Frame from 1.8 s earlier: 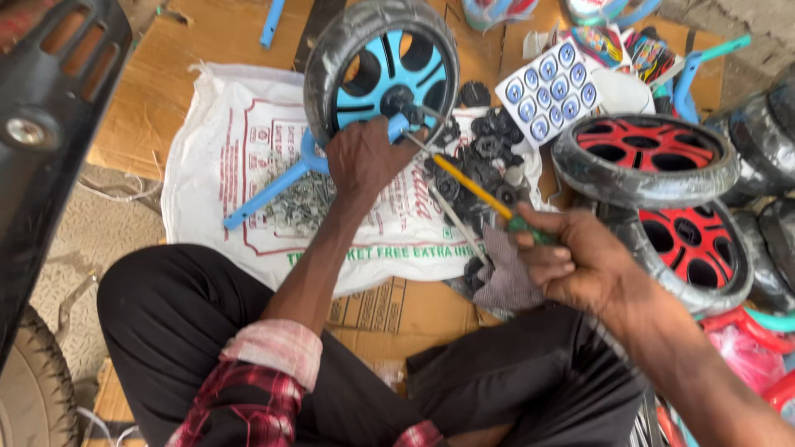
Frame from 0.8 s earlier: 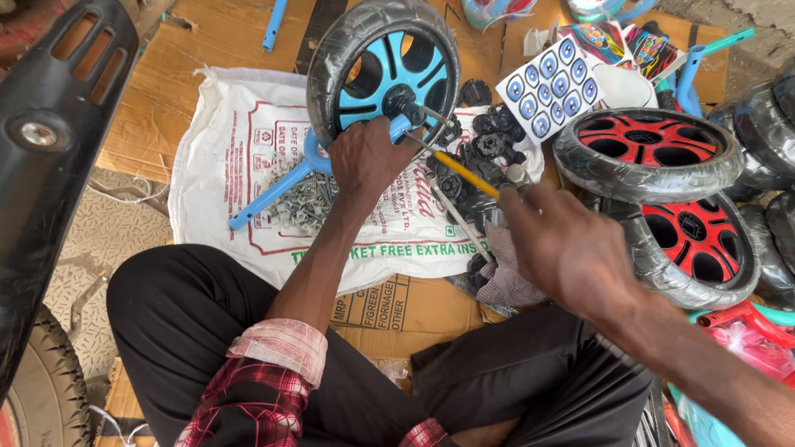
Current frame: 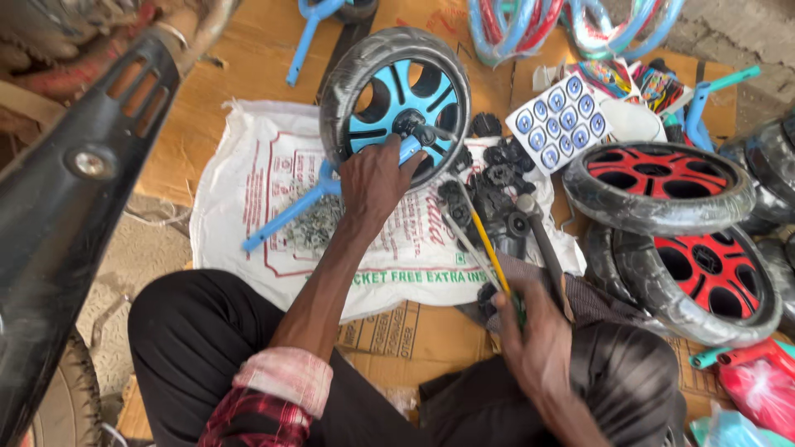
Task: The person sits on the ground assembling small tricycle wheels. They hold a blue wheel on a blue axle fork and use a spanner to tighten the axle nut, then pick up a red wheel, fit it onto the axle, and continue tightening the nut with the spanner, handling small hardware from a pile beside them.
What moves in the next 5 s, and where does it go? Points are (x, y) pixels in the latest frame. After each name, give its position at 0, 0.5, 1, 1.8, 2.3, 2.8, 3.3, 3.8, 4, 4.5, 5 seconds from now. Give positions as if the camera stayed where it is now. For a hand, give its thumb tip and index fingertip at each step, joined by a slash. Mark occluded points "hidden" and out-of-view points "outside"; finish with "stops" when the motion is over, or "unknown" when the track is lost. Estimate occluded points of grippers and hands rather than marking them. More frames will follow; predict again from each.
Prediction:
blue-spoked wheel with blue fork: (391, 113) (461, 128) (418, 157) (363, 125) (379, 104) (390, 118) stops
yellow screwdriver with green handle: (491, 253) (467, 287) stops
left hand: (423, 156)/(394, 157) (420, 90)/(426, 114) (393, 111)/(397, 132) (399, 178)/(394, 112) (393, 155)/(418, 110) (419, 165)/(432, 120) (431, 163)/(433, 113) (435, 164)/(440, 113) (428, 168)/(432, 120) (427, 168)/(424, 121) (419, 163)/(421, 120)
right hand: (501, 293)/(510, 285) (558, 237)/(562, 227) (474, 196)/(476, 190) (428, 153)/(398, 154) (393, 254)/(389, 242) (370, 243)/(359, 231) (370, 231)/(366, 222) (359, 227)/(361, 226) (370, 227)/(366, 220) (422, 165)/(423, 160) (421, 165)/(421, 160)

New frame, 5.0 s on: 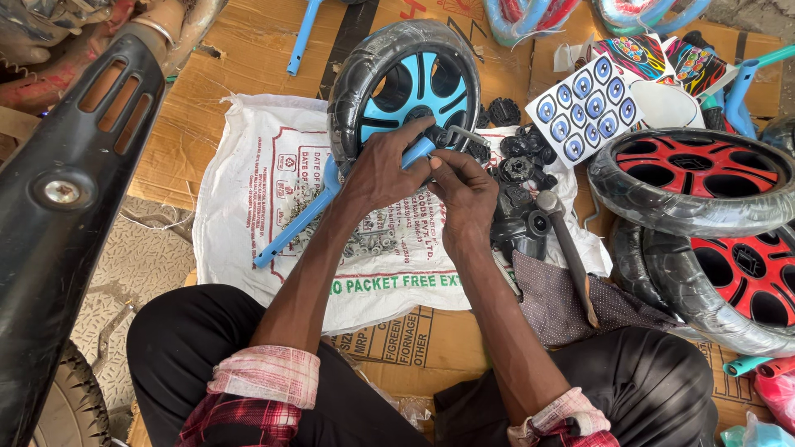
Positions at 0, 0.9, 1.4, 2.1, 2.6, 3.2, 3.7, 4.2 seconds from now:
yellow screwdriver with green handle: (485, 298) (485, 298) (484, 296) (501, 256) (499, 256) (499, 250) (511, 241) (513, 231)
left hand: (431, 161)/(433, 113) (431, 158)/(437, 145) (424, 161)/(426, 153) (424, 160)/(422, 151) (423, 161)/(422, 153) (423, 161)/(421, 154) (435, 167)/(416, 133) (452, 163)/(409, 166)
right hand: (434, 162)/(434, 156) (434, 160)/(432, 159) (482, 319)/(498, 312) (514, 295)/(525, 267) (507, 294)/(518, 266) (515, 291)/(525, 262) (529, 276)/(537, 252) (545, 277)/(545, 240)

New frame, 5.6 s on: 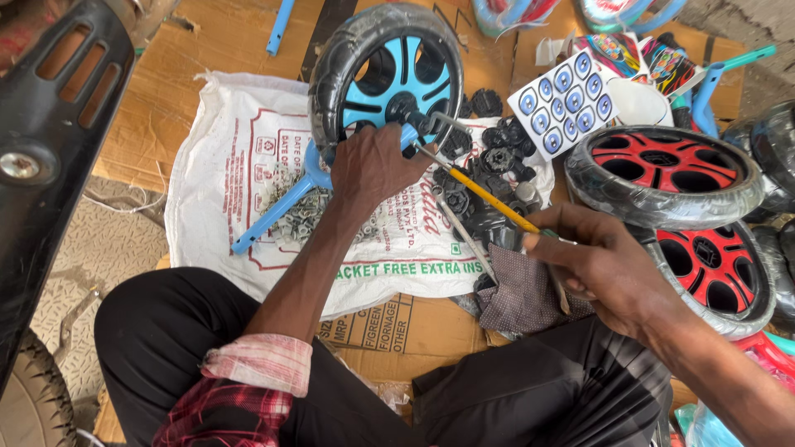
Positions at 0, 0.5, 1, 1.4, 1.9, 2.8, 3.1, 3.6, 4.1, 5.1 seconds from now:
yellow screwdriver with green handle: (497, 204) (491, 215) (496, 215) (495, 212) (489, 219) (489, 216) stops
right hand: (530, 246)/(525, 237) (525, 267)/(523, 231) (537, 240)/(524, 237) (529, 261)/(529, 229) (519, 255)/(513, 239) (518, 255)/(518, 239) (536, 239)/(516, 252) (519, 261)/(526, 236) (534, 236)/(526, 245) (527, 249)/(516, 246)

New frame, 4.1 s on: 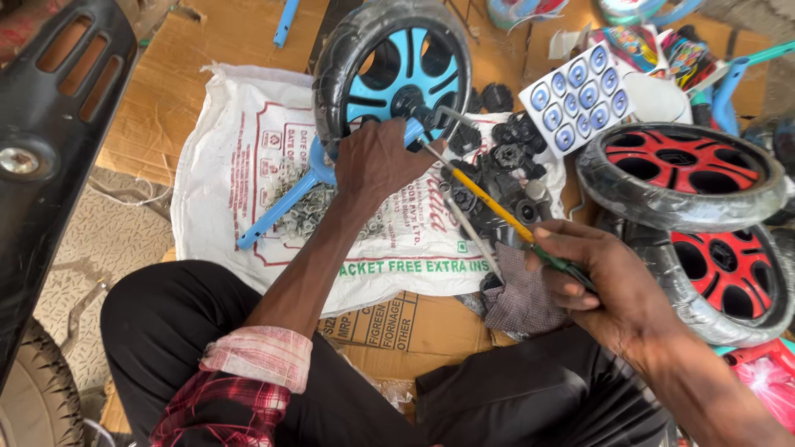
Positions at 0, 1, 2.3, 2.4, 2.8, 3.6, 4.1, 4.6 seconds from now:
right hand: (543, 236)/(534, 245) (535, 249)/(523, 245) (526, 268)/(529, 233) (522, 270)/(525, 235) (541, 246)/(520, 252) (526, 259)/(526, 247) (522, 263)/(529, 241) (536, 251)/(517, 260)

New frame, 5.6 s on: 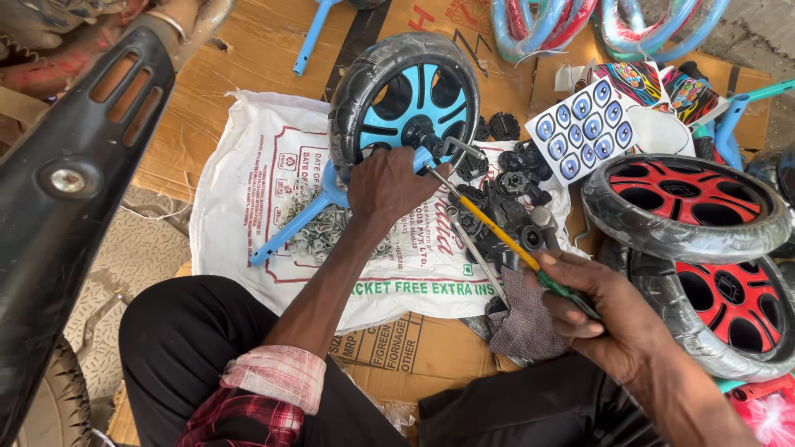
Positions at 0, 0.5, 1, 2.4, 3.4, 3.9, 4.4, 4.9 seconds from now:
right hand: (545, 266)/(538, 272) (531, 283)/(536, 261) (539, 270)/(532, 266) (551, 262)/(539, 271) (556, 263)/(539, 272) (544, 278)/(544, 256) (561, 244)/(539, 260) (537, 272)/(538, 248)

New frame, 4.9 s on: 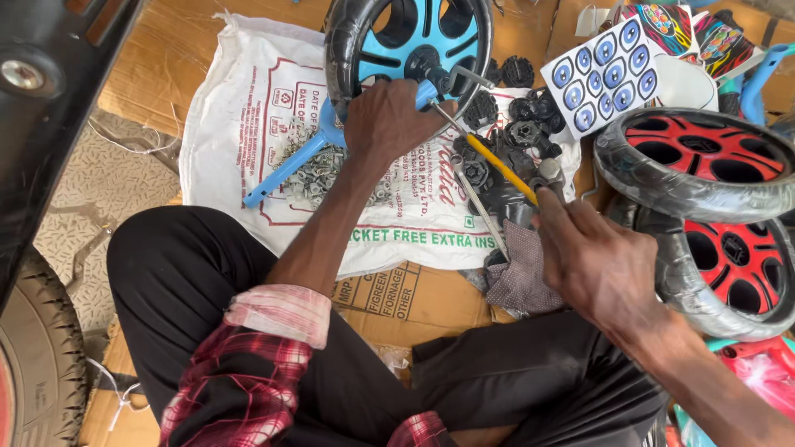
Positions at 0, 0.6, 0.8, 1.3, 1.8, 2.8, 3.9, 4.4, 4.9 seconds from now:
right hand: (541, 224)/(545, 198) (551, 215)/(547, 210) (542, 228)/(547, 201) (560, 206)/(534, 222) (540, 232)/(545, 203) (541, 236)/(544, 214) (534, 231)/(538, 209) (555, 218)/(533, 222) (534, 237)/(540, 218)

